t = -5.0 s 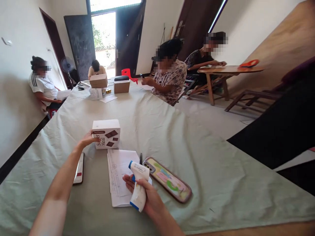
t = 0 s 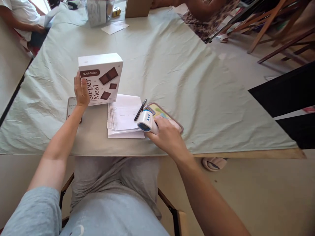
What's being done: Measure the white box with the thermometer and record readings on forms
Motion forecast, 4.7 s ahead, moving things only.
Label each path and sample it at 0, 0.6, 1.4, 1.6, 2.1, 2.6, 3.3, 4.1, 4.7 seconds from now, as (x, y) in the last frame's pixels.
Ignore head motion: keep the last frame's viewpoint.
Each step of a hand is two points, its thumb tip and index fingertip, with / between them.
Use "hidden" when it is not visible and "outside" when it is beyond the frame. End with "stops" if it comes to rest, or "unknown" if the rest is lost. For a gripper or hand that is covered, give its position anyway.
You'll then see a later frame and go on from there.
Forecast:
white and blue infrared thermometer: (148, 122) (145, 98) (131, 96) (134, 94) stops
black pen: (140, 110) (140, 110) (140, 110) (140, 110) (147, 108) (142, 115) (145, 129) stops
right hand: (146, 129)/(148, 121) (146, 106)/(146, 101) (137, 101)/(131, 94) (142, 100)/(137, 91) (140, 107)/(141, 109) (124, 108)/(125, 114) (125, 124)/(130, 130) stops

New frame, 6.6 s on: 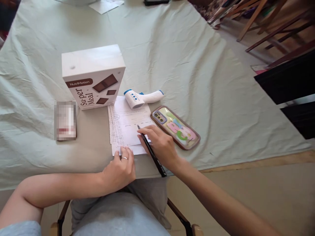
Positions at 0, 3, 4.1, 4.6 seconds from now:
white Super Meal box: (94, 77) (94, 112) (92, 82) (92, 82)
white and blue infrared thermometer: (142, 98) (165, 149) (129, 105) (137, 104)
black pen: (152, 151) (130, 144) (130, 144) (165, 142)
left hand: (130, 163)/(131, 151) (57, 117)/(69, 103) (61, 91)/(53, 69) (119, 153)/(122, 149)
right hand: (140, 135)/(135, 135) (149, 155)/(154, 151) (141, 111)/(131, 101) (141, 130)/(143, 135)

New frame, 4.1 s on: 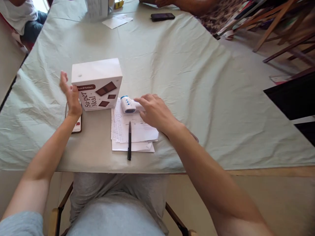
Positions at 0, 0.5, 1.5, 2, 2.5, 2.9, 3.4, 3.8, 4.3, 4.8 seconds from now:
white and blue infrared thermometer: (131, 104) (138, 104) (138, 104) (138, 104) (138, 104) (138, 104) (138, 104) (138, 104) (138, 104) (133, 105)
black pen: (129, 140) (161, 138) (159, 145) (158, 145) (159, 145) (160, 144) (165, 143) (139, 123) (133, 118) (133, 118)
left hand: (75, 88)/(70, 71) (119, 147)/(122, 143) (122, 147)/(124, 143) (121, 147)/(124, 143) (122, 147)/(125, 143) (122, 147)/(124, 143) (122, 147)/(125, 143) (120, 148)/(124, 143) (121, 147)/(124, 143) (83, 100)/(59, 77)
right hand: (142, 111)/(133, 101) (140, 127)/(141, 131) (131, 134)/(137, 141) (132, 134)/(138, 141) (133, 134)/(139, 141) (134, 133)/(140, 140) (135, 132)/(139, 140) (152, 121)/(149, 121) (147, 112)/(144, 106) (143, 111)/(139, 103)

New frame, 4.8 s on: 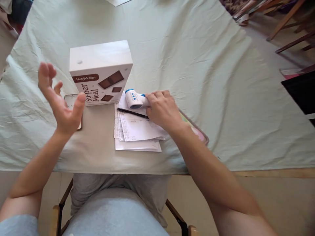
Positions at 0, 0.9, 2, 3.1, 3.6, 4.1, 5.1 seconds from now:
white Super Meal box: (101, 73) (111, 116) (116, 117) (116, 119) (111, 121) (97, 56) (101, 70)
white and blue infrared thermometer: (138, 100) (142, 105) (130, 166) (149, 180) (145, 98) stops
black pen: (134, 113) (134, 113) (134, 113) (134, 113) (134, 113) (134, 113) (167, 139)
left hand: (83, 94)/(50, 64) (89, 111)/(95, 106) (87, 118)/(96, 105) (87, 120)/(96, 107) (84, 120)/(91, 108) (69, 75)/(71, 54) (122, 141)/(127, 139)
right hand: (149, 107)/(145, 97) (146, 107)/(142, 98) (124, 171)/(128, 175) (134, 173)/(140, 168) (143, 103)/(140, 93) (144, 118)/(140, 116) (133, 132)/(140, 137)

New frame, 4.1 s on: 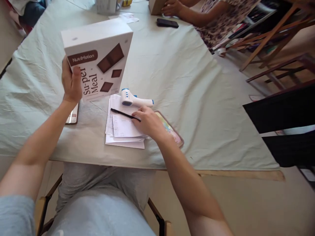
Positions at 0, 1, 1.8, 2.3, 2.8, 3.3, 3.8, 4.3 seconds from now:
white Super Meal box: (98, 60) (100, 71) (100, 71) (100, 71) (100, 71) (100, 71) (100, 71) (97, 73)
black pen: (126, 115) (142, 131) (138, 128) (137, 128) (138, 128) (141, 126) (125, 128) (126, 130)
left hand: (73, 71)/(76, 56) (112, 136)/(117, 135) (110, 138)/(117, 137) (110, 138)/(117, 137) (110, 138)/(117, 137) (109, 138)/(117, 137) (96, 99)/(74, 76) (91, 88)/(78, 73)
right hand: (133, 119)/(130, 117) (122, 128)/(128, 133) (124, 128)/(130, 136) (126, 128)/(131, 135) (127, 128)/(132, 135) (128, 127)/(134, 134) (140, 127)/(135, 124) (142, 113)/(141, 100)

